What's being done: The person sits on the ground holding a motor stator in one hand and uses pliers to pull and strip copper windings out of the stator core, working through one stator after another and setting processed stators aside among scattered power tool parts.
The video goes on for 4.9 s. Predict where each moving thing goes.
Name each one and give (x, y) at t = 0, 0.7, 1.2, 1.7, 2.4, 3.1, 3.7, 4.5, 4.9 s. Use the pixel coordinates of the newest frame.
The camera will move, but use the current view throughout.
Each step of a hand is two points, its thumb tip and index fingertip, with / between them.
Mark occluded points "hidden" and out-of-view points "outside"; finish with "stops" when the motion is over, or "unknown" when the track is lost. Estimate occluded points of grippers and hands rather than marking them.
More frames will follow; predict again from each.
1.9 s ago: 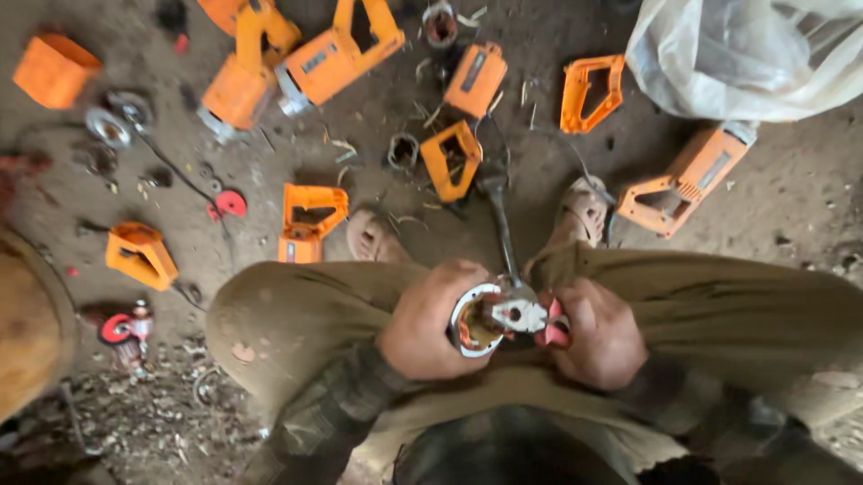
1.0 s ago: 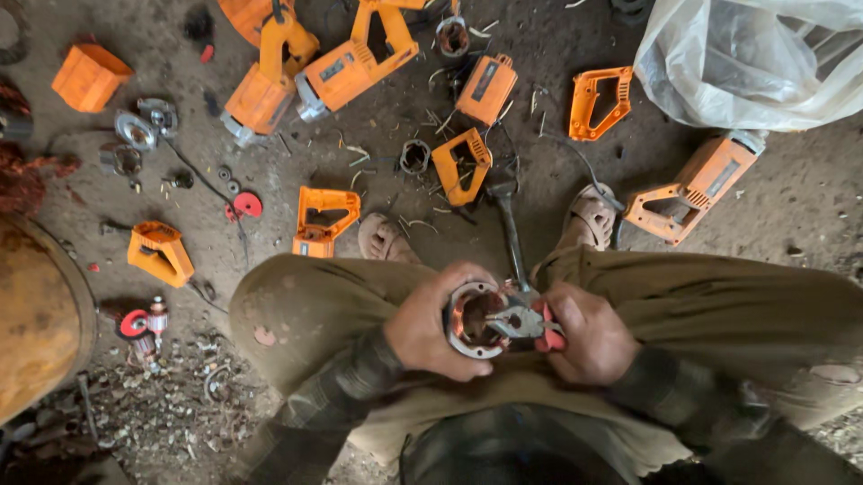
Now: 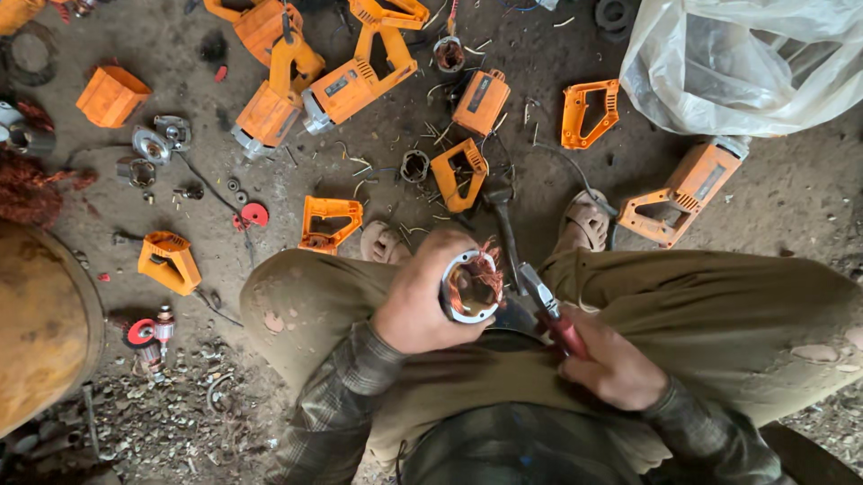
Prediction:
motor stator with copper windings: (472, 286) (472, 290) (473, 300) (464, 236) (471, 275) (475, 287) (474, 258) (455, 259) (416, 255)
red-handled pliers: (556, 317) (551, 318) (556, 322) (520, 305) (559, 315) (547, 314) (511, 321) (538, 333) (568, 311)
left hand: (491, 317)/(478, 249) (473, 316)/(467, 253) (469, 324)/(478, 263) (475, 256)/(448, 202) (477, 302)/(475, 237) (475, 315)/(476, 253) (483, 309)/(488, 224) (473, 287)/(452, 221) (438, 294)/(405, 214)
right hand: (565, 369)/(548, 308) (578, 359)/(547, 290) (591, 358)/(543, 293) (528, 349)/(526, 282) (585, 357)/(559, 282) (554, 345)/(541, 301) (512, 360)/(485, 325) (540, 371)/(532, 328) (561, 355)/(562, 332)

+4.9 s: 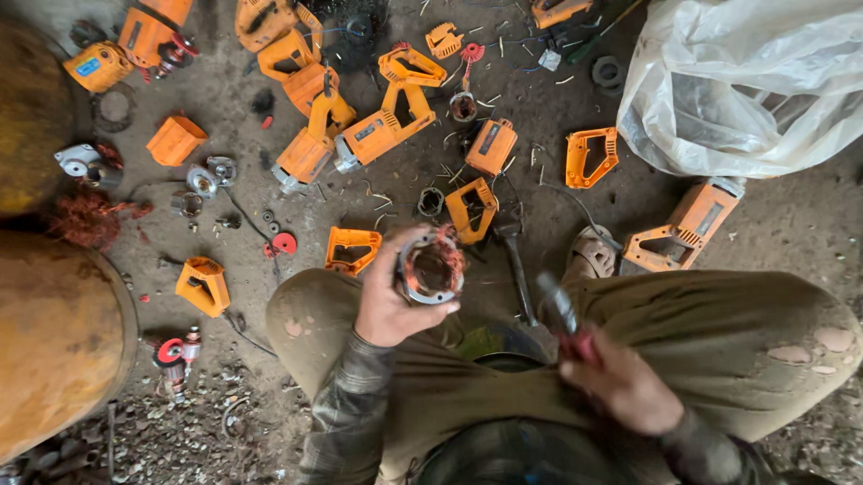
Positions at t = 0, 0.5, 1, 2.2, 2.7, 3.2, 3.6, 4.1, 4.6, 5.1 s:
motor stator with copper windings: (430, 268) (405, 229) (417, 218) (431, 227) (426, 228) (430, 221) (432, 216) (419, 230) (446, 261) (432, 246)
red-handled pliers: (572, 331) (533, 316) (499, 294) (499, 294) (478, 305) (490, 298) (509, 304) (504, 293) (507, 296) (496, 307)
left hand: (448, 304)/(421, 231) (370, 261)/(410, 192) (409, 236)/(417, 179) (450, 265)/(436, 200) (407, 251)/(417, 190) (402, 235)/(431, 178) (393, 211)/(437, 179) (442, 260)/(422, 197) (463, 282)/(457, 223) (459, 277)/(439, 214)
right hand: (565, 373)/(566, 352) (534, 360)/(531, 345) (530, 339)/(488, 293) (500, 324)/(491, 286) (477, 337)/(457, 325) (494, 326)/(478, 315) (532, 332)/(492, 324) (522, 327)/(500, 281) (524, 328)/(498, 277) (481, 335)/(498, 316)

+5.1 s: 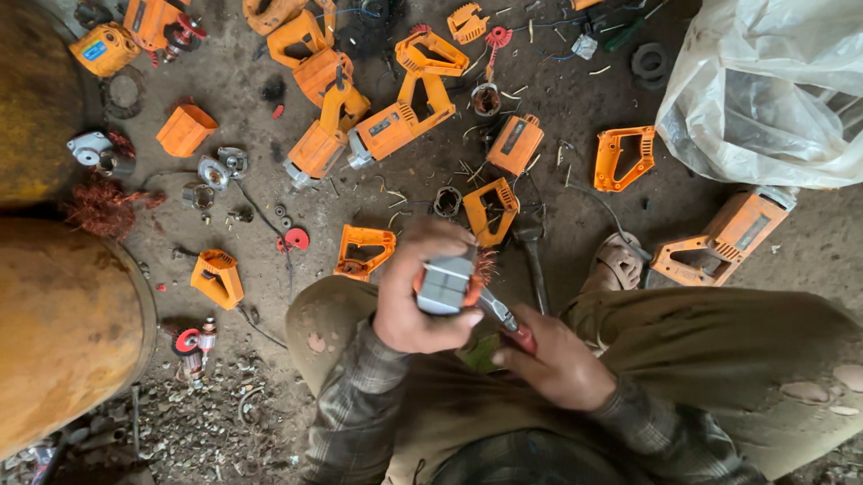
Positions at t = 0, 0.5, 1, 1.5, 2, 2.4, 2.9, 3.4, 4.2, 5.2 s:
motor stator with copper windings: (449, 282) (462, 269) (458, 262) (451, 260) (451, 260) (451, 250) (474, 263) (479, 279) (474, 276) (471, 296)
red-handled pliers: (514, 327) (511, 326) (532, 311) (519, 318) (519, 315) (517, 307) (523, 332) (514, 368) (539, 357) (530, 321)
left hand: (477, 315)/(458, 247) (431, 281)/(461, 219) (477, 299)/(461, 231) (452, 287)/(446, 224) (459, 290)/(451, 228) (479, 273)/(448, 224) (457, 264)/(469, 221) (463, 287)/(500, 248) (456, 288)/(486, 233) (479, 316)/(485, 272)
right hand: (497, 358)/(516, 336) (478, 364)/(484, 329) (522, 338)/(525, 316) (505, 347)/(511, 328) (506, 341)/(513, 323) (494, 340)/(504, 310) (510, 381)/(503, 347) (515, 439)/(494, 406) (555, 409)/(520, 373) (536, 348)/(531, 326)

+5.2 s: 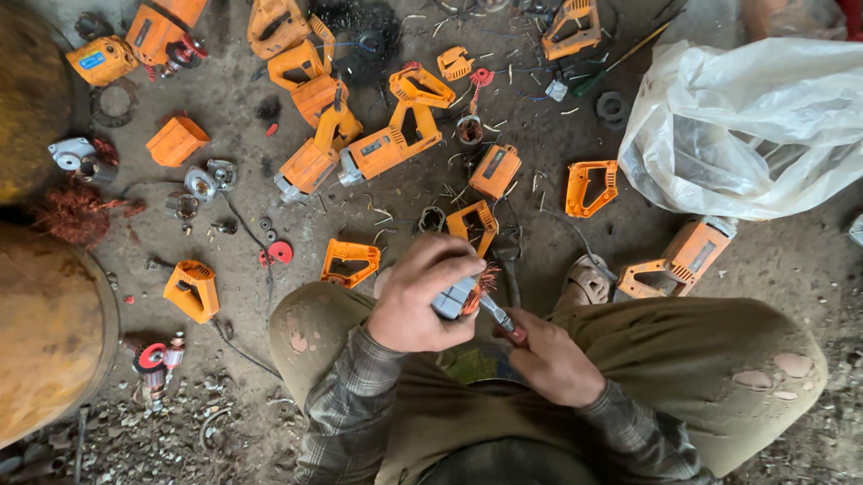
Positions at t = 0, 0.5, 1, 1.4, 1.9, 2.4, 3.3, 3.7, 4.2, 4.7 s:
motor stator with copper windings: (460, 292) (459, 273) (459, 258) (474, 278) (476, 282) (467, 275) (476, 290) (472, 289) (475, 338) (472, 342)
red-handled pliers: (510, 327) (506, 335) (502, 343) (499, 350) (525, 365) (515, 337) (520, 338) (521, 334) (519, 376) (520, 375)

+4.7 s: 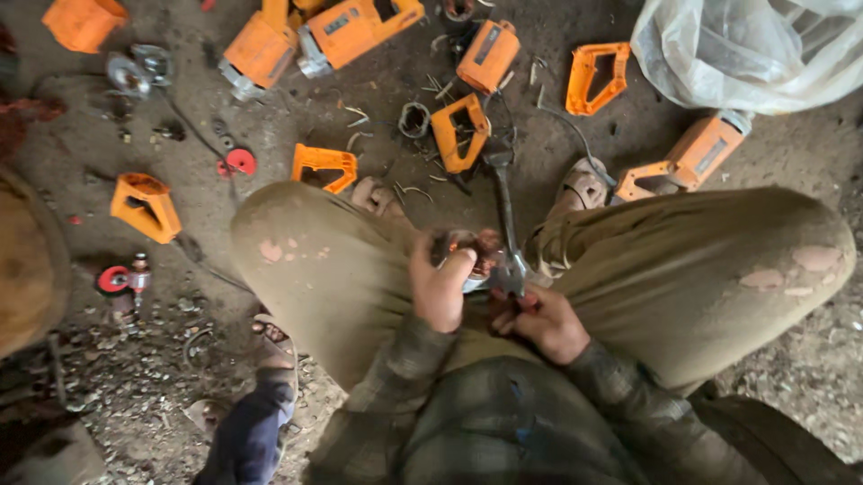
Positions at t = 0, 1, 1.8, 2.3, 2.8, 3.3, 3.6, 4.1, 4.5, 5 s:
motor stator with copper windings: (464, 259) (464, 249) (461, 261) (392, 210) (487, 185) (474, 193) (495, 202) (462, 193) (482, 183) hidden
red-handled pliers: (514, 292) (505, 294) (505, 298) (606, 269) (555, 237) (420, 74) (283, 177) (256, 204) (236, 209) (267, 190)
left hand: (466, 253)/(461, 232) (483, 239)/(466, 226) (470, 259)/(463, 234) (425, 237)/(417, 193) (293, 272)/(284, 271) (321, 263)/(310, 237) (359, 252)/(329, 255) (357, 255)/(329, 260) (369, 247)/(343, 255) (359, 242)/(333, 245)
right hand: (520, 324)/(497, 293) (510, 323)/(489, 305) (491, 322)/(475, 289) (576, 299)/(572, 277) (548, 249)/(540, 221) (441, 121)/(434, 96) (290, 155)/(281, 157) (247, 180)/(250, 169) (218, 185)/(214, 166) (259, 164)/(249, 157)

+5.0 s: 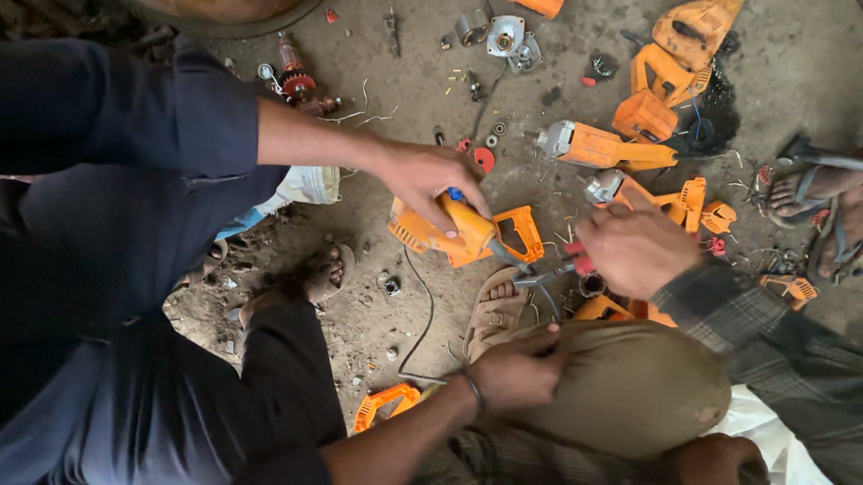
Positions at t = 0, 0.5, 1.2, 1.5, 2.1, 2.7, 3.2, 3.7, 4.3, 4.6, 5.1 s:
motor stator with copper windings: hidden hidden (730, 461) (749, 412) outside (852, 454) (799, 420) (769, 427) (783, 424) (806, 431) (763, 404)
red-handled pliers: (573, 264) (584, 266) outside (738, 461) (697, 446) (693, 446) (677, 436) (664, 437) (642, 420) (637, 420) (650, 433)
left hand: (549, 346)/(543, 332) (572, 348)/(563, 351) (765, 477)/(750, 453) (750, 406)/(751, 389) outside/(862, 437) outside (813, 420)/(813, 415) (787, 418)/(787, 414) (785, 425)/(800, 420) (804, 434)/(824, 424) (781, 368)/(783, 376)
right hand: (603, 256)/(597, 241) (598, 269)/(601, 248) outside/(726, 470) outside/(723, 464) outside/(713, 446) outside/(710, 444) (670, 474)/(690, 449) (648, 473)/(664, 452) (622, 452)/(635, 419) (618, 438)/(639, 415) (629, 473)/(639, 432)

